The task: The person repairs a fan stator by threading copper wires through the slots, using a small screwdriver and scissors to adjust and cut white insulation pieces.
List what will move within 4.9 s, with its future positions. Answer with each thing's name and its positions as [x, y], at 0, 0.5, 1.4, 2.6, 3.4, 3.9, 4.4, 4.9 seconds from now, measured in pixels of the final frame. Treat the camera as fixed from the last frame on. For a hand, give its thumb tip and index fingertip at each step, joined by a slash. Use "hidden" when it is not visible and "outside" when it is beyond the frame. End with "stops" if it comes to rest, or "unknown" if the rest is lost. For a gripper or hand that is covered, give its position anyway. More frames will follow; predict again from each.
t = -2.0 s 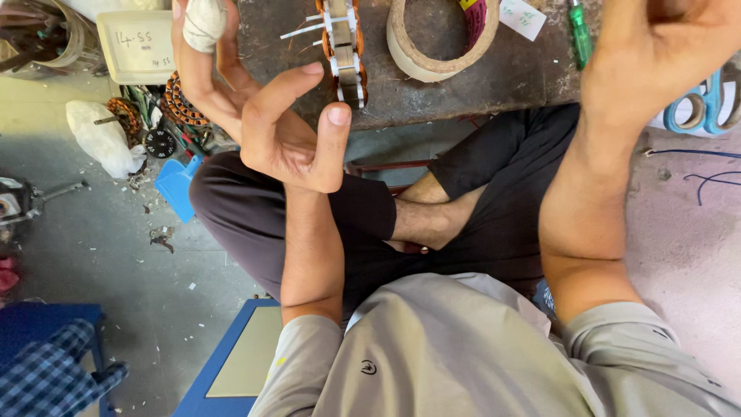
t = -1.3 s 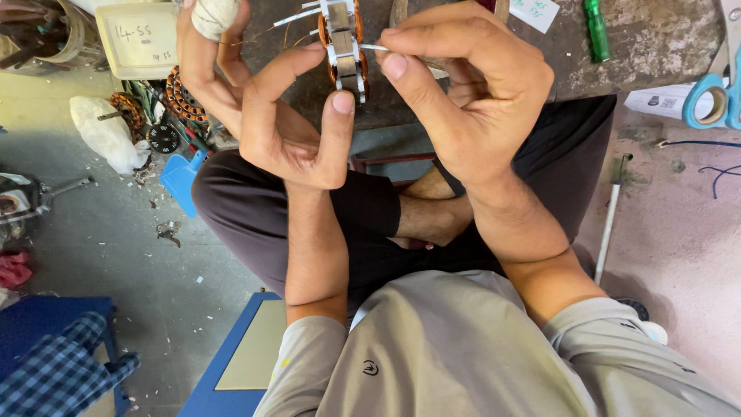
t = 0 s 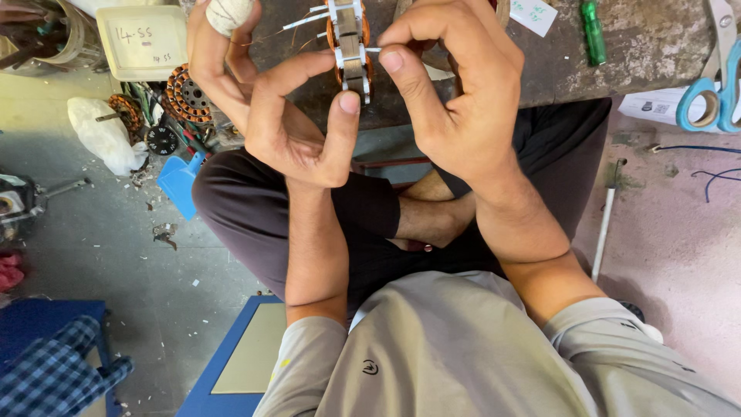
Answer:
white insulation sleeve: [366, 51] [372, 47] [347, 50] stops
thin copper wire: hidden hidden [418, 112] [383, 133] [379, 129] [379, 131] [396, 36] [394, 40]
left hand: [357, 89]/[333, 61] [363, 87]/[338, 59] [374, 114]/[339, 89] [397, 138]/[366, 124] [380, 133]/[340, 117] [388, 134]/[348, 121] [326, 66]/[309, 57] [325, 63]/[309, 46]
right hand: [383, 46]/[393, 35] [394, 43]/[403, 26] [433, 99]/[430, 90] [387, 143]/[398, 112] [393, 129]/[399, 98] [379, 117]/[397, 103] [418, 32]/[432, 40] [413, 27]/[428, 41]

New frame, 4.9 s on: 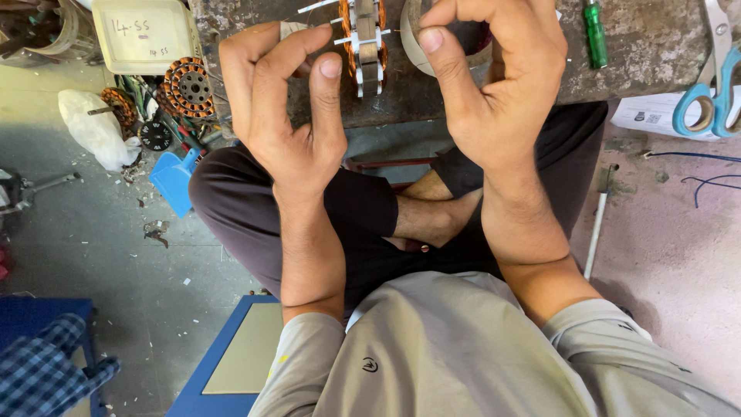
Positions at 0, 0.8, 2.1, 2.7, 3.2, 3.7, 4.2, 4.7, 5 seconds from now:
copper-wound fan stator: [365, 35] [365, 38] [365, 33] [368, 37] [366, 40] [367, 41] [367, 44] [382, 48] [403, 39]
thin copper wire: [404, 30] [401, 33] [306, 53] [325, 51] [332, 65] [322, 68] [318, 90] hidden hidden
left hand: [333, 51]/[318, 33] [340, 48]/[327, 33] [274, 61]/[260, 58] [322, 72]/[296, 55] [328, 62]/[321, 63] [317, 60]/[314, 64] [202, 51]/[190, 48] [369, 122]/[345, 71] [374, 109]/[331, 25]
right hand: [424, 18]/[439, 32] [411, 43]/[438, 13] [358, 89]/outside [360, 89]/[415, 29] [364, 106]/[407, 60] [362, 102]/[396, 53] [353, 107]/[424, 9] [374, 118]/outside [394, 117]/outside

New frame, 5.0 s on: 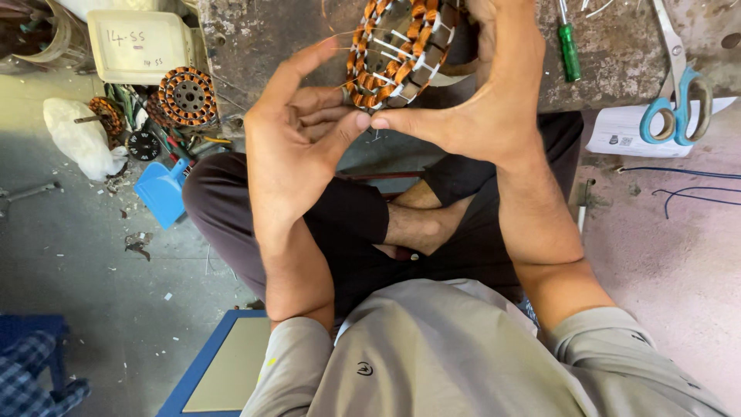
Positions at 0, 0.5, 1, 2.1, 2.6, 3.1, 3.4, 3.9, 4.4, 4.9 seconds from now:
copper-wound fan stator: [399, 46] [452, 4] [457, 11] [440, 40] [439, 39] [438, 38] [438, 37] [443, 37] [446, 31] [450, 32]
left hand: [370, 115]/[331, 37] [395, 95]/[359, 30] [426, 91]/[399, 31] [447, 48]/[456, 40] unknown
right hand: [389, 122]/outside [410, 87]/outside [392, 80]/[542, 14] [496, 40]/[483, 37] [497, 52]/[477, 47] [539, 49]/[521, 41] [519, 48]/[500, 45] [503, 41]/[478, 42] [518, 41]/[491, 51] [502, 56]/[509, 38]

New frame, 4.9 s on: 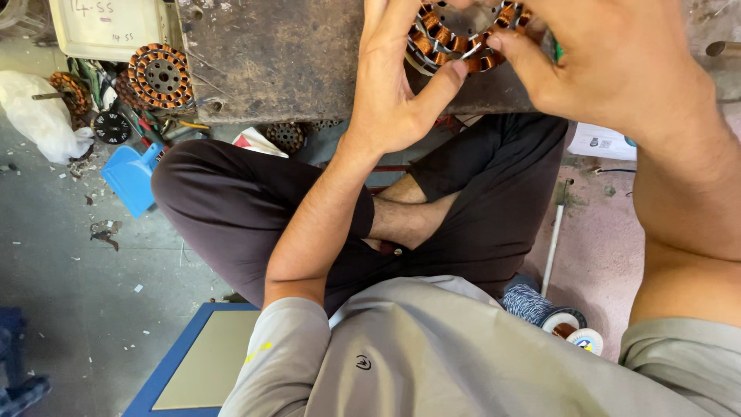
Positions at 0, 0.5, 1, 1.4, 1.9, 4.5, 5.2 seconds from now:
left hand: [454, 64]/[450, 9] [459, 66]/outside [468, 56]/[466, 27] [466, 47]/[463, 4] [472, 41]/outside [481, 29]/[479, 15] [480, 37]/[474, 24]
right hand: [513, 49]/[523, 30] [504, 40]/[496, 38] [498, 43]/[486, 39] [490, 44]/[479, 39] [498, 40]/[485, 31] unknown

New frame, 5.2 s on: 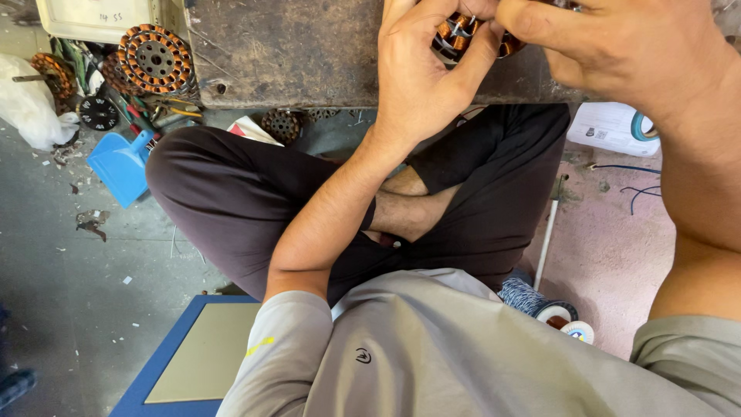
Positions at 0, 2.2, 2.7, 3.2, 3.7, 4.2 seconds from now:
copper-wound fan stator: [475, 16] [488, 14] [491, 14] [491, 11] outside outside
left hand: [491, 23]/[486, 10] [496, 17]/[500, 2] [497, 18]/[503, 5] [500, 17]/[504, 6] [477, 45]/[442, 1] [511, 45]/[541, 15]

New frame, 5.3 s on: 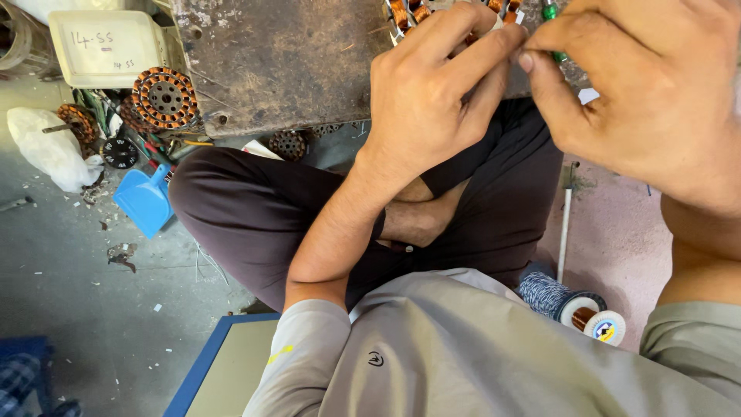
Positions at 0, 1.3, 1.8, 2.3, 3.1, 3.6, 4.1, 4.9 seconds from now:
copper-wound fan stator: [452, 6] [452, 6] [452, 6] [459, 7] outside hidden hidden hidden
left hand: [510, 53]/[519, 29] [510, 62]/[521, 44] [477, 42]/[484, 18] [176, 29]/[152, 25] outside outside [216, 17]/outside [209, 141]/[136, 107]
right hand: [541, 89]/[579, 30] [533, 91]/[595, 6] [534, 102]/outside [444, 84]/outside [310, 39]/outside unknown

